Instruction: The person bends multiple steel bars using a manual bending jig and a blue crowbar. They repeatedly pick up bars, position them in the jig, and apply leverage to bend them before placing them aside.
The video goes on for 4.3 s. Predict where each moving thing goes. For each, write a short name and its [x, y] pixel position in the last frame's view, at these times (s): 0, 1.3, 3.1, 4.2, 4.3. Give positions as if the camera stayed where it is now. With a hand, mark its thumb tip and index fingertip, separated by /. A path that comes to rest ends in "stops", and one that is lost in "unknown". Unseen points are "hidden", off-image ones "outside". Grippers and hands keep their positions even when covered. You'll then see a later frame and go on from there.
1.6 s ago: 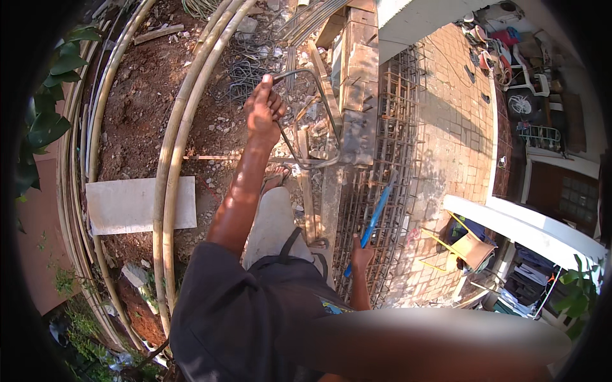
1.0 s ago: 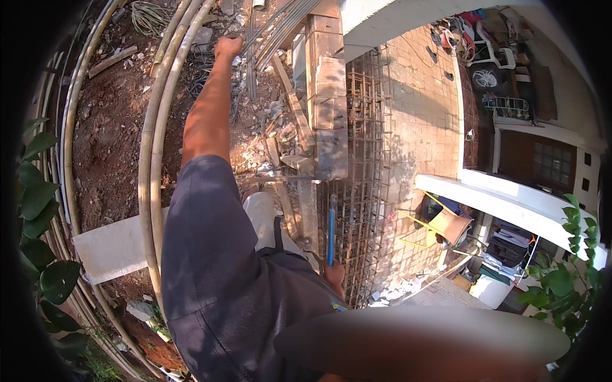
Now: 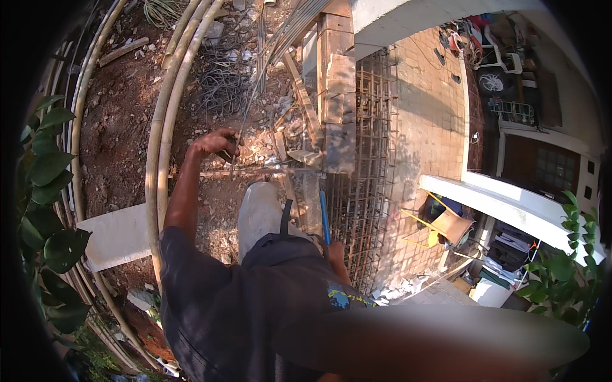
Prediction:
blue crowbar: [324, 216] [355, 254] [347, 275] [335, 262] [335, 262]
thin steel bar: [258, 76] [337, 160] [349, 219] [341, 168] [341, 169]
left hand: [238, 149]/[243, 139] [349, 218]/[344, 205] [382, 298]/[368, 288] [340, 210]/[336, 208] [339, 210]/[336, 208]
right hand: [323, 242]/[327, 245] [349, 275]/[350, 280] [342, 277]/[345, 279] [326, 277]/[332, 281] [327, 277]/[331, 281]

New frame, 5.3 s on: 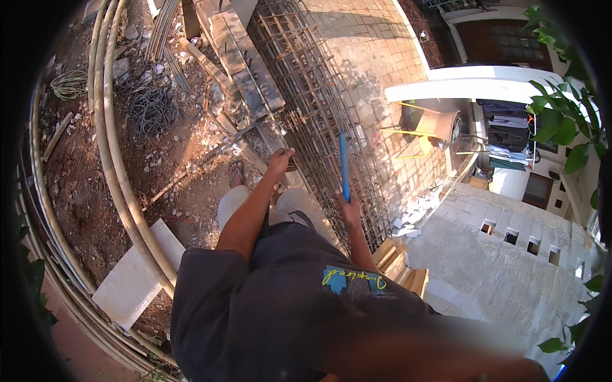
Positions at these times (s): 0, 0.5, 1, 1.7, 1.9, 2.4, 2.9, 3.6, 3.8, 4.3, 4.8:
blue crowbar: [344, 162] [309, 125] [300, 106] [303, 111] [303, 112] [277, 148] [283, 144] [272, 165] [256, 168] [269, 164] [349, 103]
thin steel bar: [260, 97] [272, 118] [276, 125] [270, 114] [270, 114] [256, 117] [256, 118] [251, 121] [248, 121] [251, 114] [254, 120]
left hand: [291, 147]/[293, 154] [284, 144]/[289, 153] [283, 145]/[287, 152] [285, 151]/[293, 160] [290, 164]/[302, 176] [226, 167]/[221, 187] [226, 171]/[221, 182] [210, 168]/[203, 177] [194, 151]/[184, 159] [218, 144]/[207, 144] [182, 195]/[170, 198]
right hand: [337, 191]/[339, 201] [333, 139]/[341, 149] [329, 108]/[338, 111] [328, 120]/[336, 121] [328, 121]/[333, 119] [287, 166]/[293, 178] [295, 168]/[302, 181] [274, 186]/[280, 202] [249, 191]/[251, 208] [262, 191]/[271, 202] [324, 130]/[330, 111]

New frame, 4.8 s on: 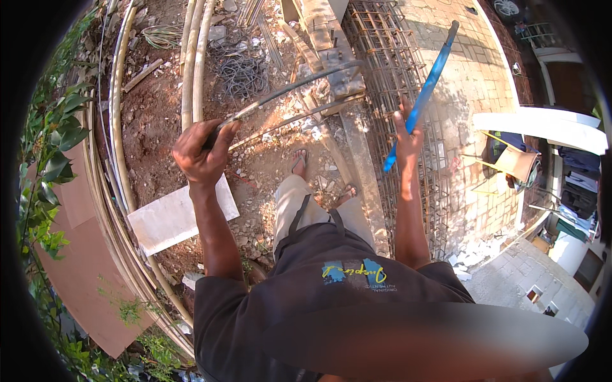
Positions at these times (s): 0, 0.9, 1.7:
blue crowbar: [425, 94] [372, 124] [382, 122]
thin steel bar: [320, 74] [326, 67] [331, 66]
left hand: [235, 121]/[224, 120] [277, 78]/[266, 79] [302, 74]/[291, 76]
right hand: [395, 114]/[405, 99] [359, 127]/[357, 139] [368, 130]/[370, 140]

